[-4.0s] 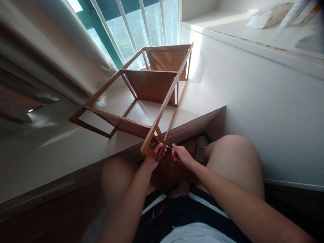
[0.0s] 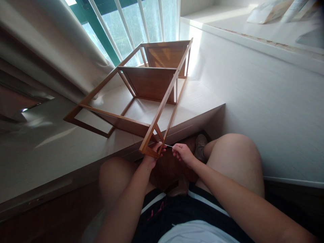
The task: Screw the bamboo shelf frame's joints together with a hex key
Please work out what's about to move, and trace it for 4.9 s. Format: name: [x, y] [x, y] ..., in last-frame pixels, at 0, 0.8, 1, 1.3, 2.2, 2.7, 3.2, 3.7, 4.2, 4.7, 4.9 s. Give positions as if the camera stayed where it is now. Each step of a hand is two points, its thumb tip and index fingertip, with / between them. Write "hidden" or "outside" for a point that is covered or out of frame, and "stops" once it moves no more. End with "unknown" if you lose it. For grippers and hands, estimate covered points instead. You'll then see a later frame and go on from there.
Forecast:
right hand: [173, 148]/[173, 152] [174, 147]/[172, 148] [175, 149]/[173, 146] [175, 150]/[172, 147] [173, 151]/[173, 150] [172, 148]/[173, 150] [172, 146]/[173, 149] [172, 145]/[174, 149] [172, 151]/[173, 144] stops

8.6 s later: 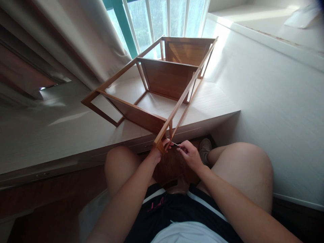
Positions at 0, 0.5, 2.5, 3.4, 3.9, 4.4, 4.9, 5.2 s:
right hand: [179, 148]/[178, 149] [179, 146]/[180, 150] [178, 147]/[180, 151] [181, 148]/[178, 147] [180, 148]/[179, 151] [180, 143]/[182, 149] [184, 141]/[182, 144] [182, 148]/[182, 145]

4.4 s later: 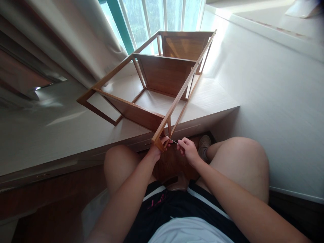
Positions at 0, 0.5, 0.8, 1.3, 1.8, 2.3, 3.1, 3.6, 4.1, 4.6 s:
right hand: [179, 141]/[181, 146] [183, 138]/[181, 141] [181, 145]/[181, 142] [177, 144]/[180, 148] [178, 141]/[176, 145] [178, 145]/[177, 145] [178, 140]/[178, 145] [182, 144]/[180, 140] [181, 143]/[180, 142] [177, 144]/[180, 148]

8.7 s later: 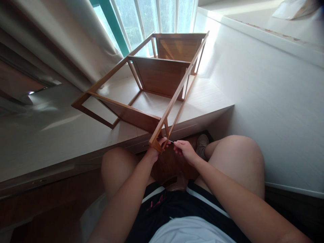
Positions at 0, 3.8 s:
small metal hex key: [172, 142] [318, 6]
left hand: [168, 137]/[168, 140] [155, 140]/[153, 143]
right hand: [174, 142]/[175, 150] [315, 17]/[304, 28]

